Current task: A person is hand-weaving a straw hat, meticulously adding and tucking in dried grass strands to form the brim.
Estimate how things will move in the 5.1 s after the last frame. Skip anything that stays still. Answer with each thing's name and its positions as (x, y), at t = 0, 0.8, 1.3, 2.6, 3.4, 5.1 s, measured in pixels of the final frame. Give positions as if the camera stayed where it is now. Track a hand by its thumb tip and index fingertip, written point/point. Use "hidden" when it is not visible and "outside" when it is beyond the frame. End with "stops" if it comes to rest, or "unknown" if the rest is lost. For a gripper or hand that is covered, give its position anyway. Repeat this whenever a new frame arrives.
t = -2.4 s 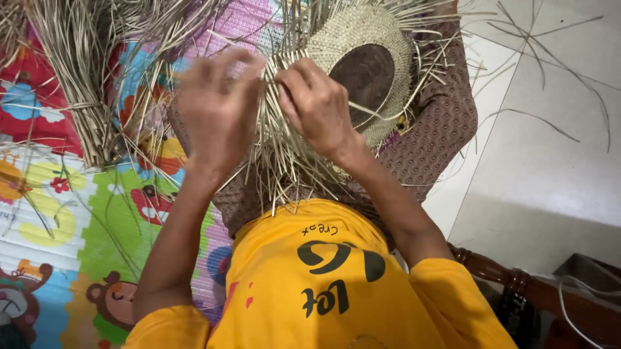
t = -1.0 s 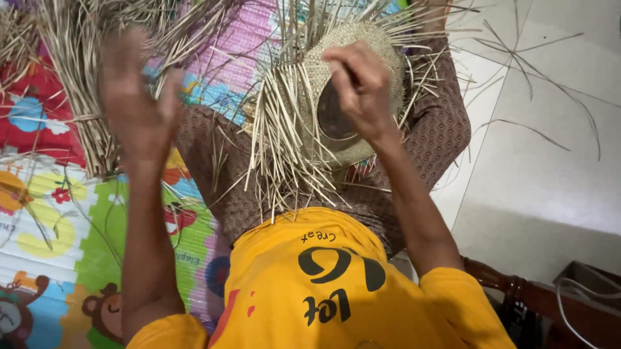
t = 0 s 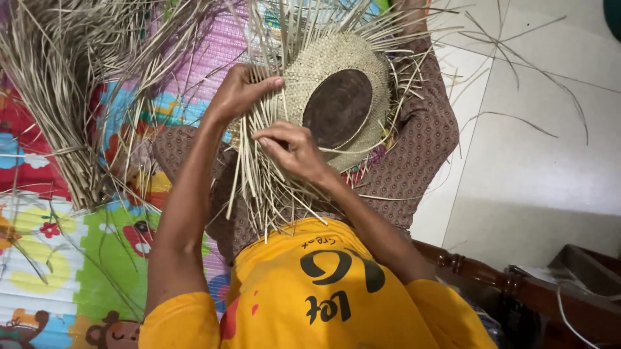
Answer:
partly woven straw hat with dark oval centre: (328, 105) (335, 105) (339, 105) (325, 125) stops
left hand: (281, 83)/(273, 90) (279, 84)/(283, 76) (286, 100)/(293, 82) outside (283, 324)/(295, 286) (205, 180)/(198, 176)
right hand: (264, 142)/(253, 137) (374, 92)/(370, 87) (378, 89)/(372, 84) unknown

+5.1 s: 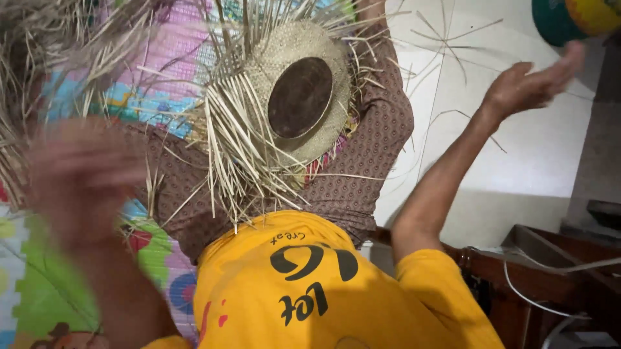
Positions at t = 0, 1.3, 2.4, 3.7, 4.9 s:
partly woven straw hat with dark oval centre: (289, 97) (292, 116) (290, 111) (287, 113) (300, 113)
left hand: (169, 150)/(162, 145) (241, 90)/(212, 88) (246, 101)/(243, 100) (216, 117)/(214, 108) (199, 126)/(194, 127)
right hand: (528, 65)/(568, 42) (239, 158)/(231, 154) (247, 90)/(241, 79) (309, 117)/(295, 113) (249, 117)/(249, 116)

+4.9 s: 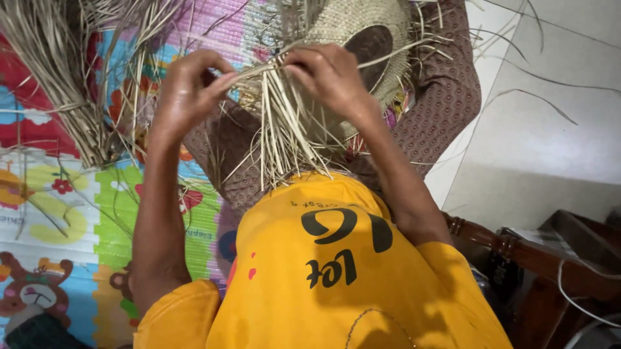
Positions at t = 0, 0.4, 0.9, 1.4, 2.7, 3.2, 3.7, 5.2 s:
left hand: (234, 77)/(230, 78) (195, 98)/(192, 93) (172, 69)/(170, 70) (261, 71)/(258, 59) (259, 71)/(255, 71) (260, 72)/(259, 80) (264, 72)/(257, 82) (282, 64)/(274, 65)
right hand: (288, 68)/(288, 67) (283, 63)/(289, 61) (286, 58)/(286, 60) (289, 64)/(287, 62) (298, 100)/(295, 89) (294, 108)/(288, 99) (307, 88)/(304, 80) (305, 73)/(306, 69)

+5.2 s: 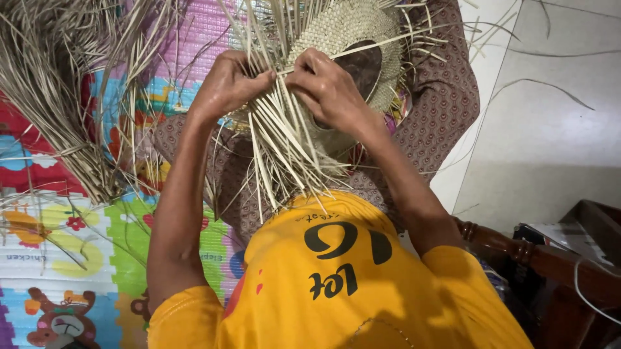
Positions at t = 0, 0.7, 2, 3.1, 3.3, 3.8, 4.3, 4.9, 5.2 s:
left hand: (270, 79)/(262, 80) (270, 80)/(263, 82) (271, 66)/(271, 59) (280, 58)/(277, 63) (279, 57)/(276, 63) (280, 57)/(271, 67) (277, 58)/(272, 62) stops
right hand: (294, 85)/(294, 81) (275, 67)/(272, 60) (285, 56)/(275, 33) (311, 24)/(310, 20) (304, 56)/(316, 54) (309, 89)/(311, 92) (371, 129)/(370, 139) (395, 140)/(394, 149) (420, 131)/(420, 140)

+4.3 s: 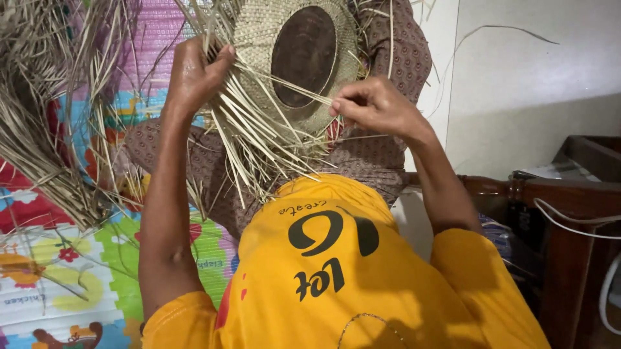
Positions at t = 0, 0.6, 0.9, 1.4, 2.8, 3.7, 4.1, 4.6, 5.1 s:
left hand: (230, 53)/(226, 58) (226, 53)/(223, 56) (229, 51)/(226, 56) (229, 49)/(222, 40) (203, 74)/(191, 69) (204, 74)/(197, 59) (206, 75)/(201, 68) (210, 73)/(204, 65) (210, 78)/(207, 80)
right hand: (335, 108)/(337, 119) (364, 115)/(365, 125) (387, 101)/(388, 110) (385, 73)/(375, 71) (215, 72)/(202, 61) (196, 70)/(200, 69) (202, 71)/(205, 71) (202, 69)/(206, 70) (222, 82)/(216, 84)

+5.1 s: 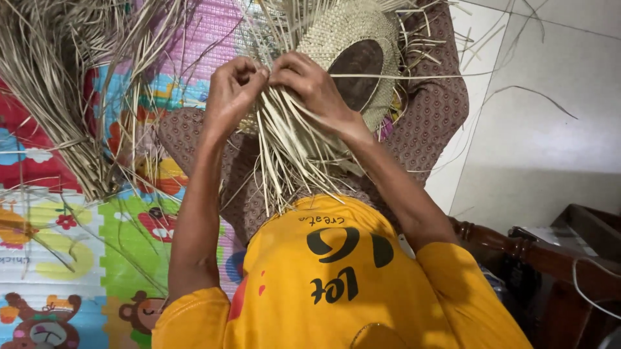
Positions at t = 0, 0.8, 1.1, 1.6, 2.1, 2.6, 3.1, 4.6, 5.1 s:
left hand: (264, 78)/(262, 79) (270, 73)/(267, 72) (272, 77)/(272, 81) (275, 75)/(275, 76) (273, 74)/(274, 72) (276, 74)/(280, 78) (288, 69)/(268, 65) (278, 121)/(269, 110) (301, 153)/(293, 148)
right hand: (276, 84)/(271, 85) (279, 75)/(276, 75) (282, 85)/(275, 84) (279, 70)/(276, 69) (279, 72)/(279, 70) (281, 56)/(278, 57) (300, 56)/(308, 47) (295, 129)/(288, 91) (285, 170)/(291, 103)

